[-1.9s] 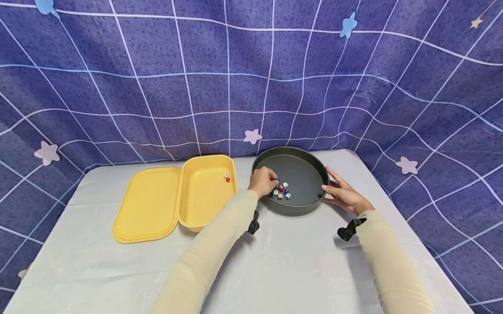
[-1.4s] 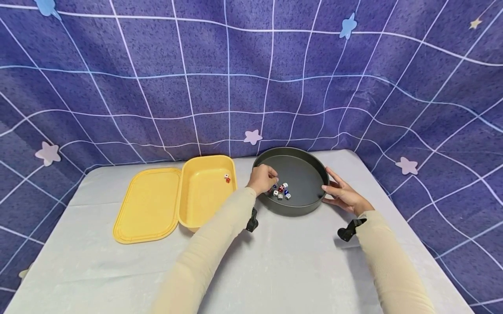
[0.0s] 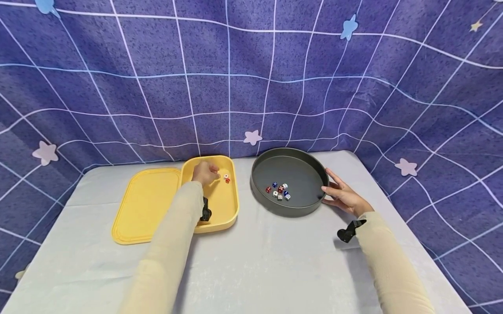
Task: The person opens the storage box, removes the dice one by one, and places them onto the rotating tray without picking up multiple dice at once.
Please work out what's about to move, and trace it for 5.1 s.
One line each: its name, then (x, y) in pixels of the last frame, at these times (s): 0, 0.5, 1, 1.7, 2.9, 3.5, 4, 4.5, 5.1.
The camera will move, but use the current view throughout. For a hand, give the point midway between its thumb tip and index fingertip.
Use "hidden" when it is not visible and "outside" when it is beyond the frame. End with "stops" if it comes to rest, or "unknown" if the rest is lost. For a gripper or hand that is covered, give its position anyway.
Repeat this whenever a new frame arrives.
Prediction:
white die: (226, 176) (226, 176) (226, 176) (226, 176) (235, 158) (273, 171) (274, 178) (272, 180) (271, 184)
left hand: (213, 174) (216, 177) (219, 177) (220, 179) (229, 161) (267, 172) (268, 179) stops

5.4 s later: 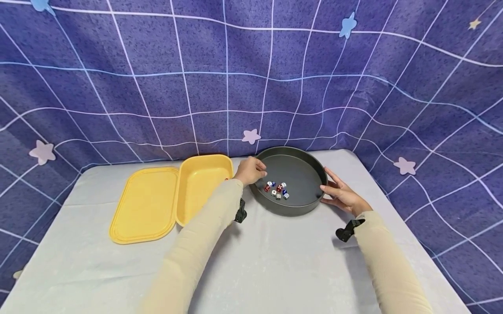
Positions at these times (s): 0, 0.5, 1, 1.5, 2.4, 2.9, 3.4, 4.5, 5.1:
red die: (226, 180) (226, 180) (226, 180) (226, 180) (226, 179) (221, 181) (224, 171) (275, 178) (272, 186)
left hand: (260, 171) (238, 160) (216, 169) (218, 180) (221, 181) (216, 182) (219, 172) (269, 179) (268, 179)

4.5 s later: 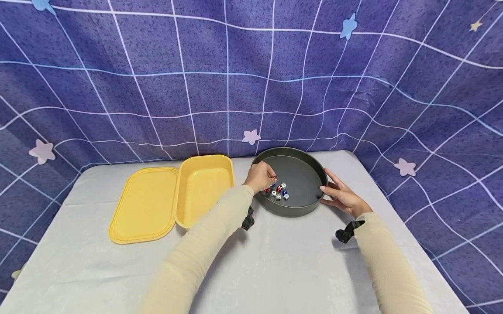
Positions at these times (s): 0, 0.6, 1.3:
red die: (275, 179) (272, 186) (270, 189)
left hand: (269, 179) (268, 180) (251, 180)

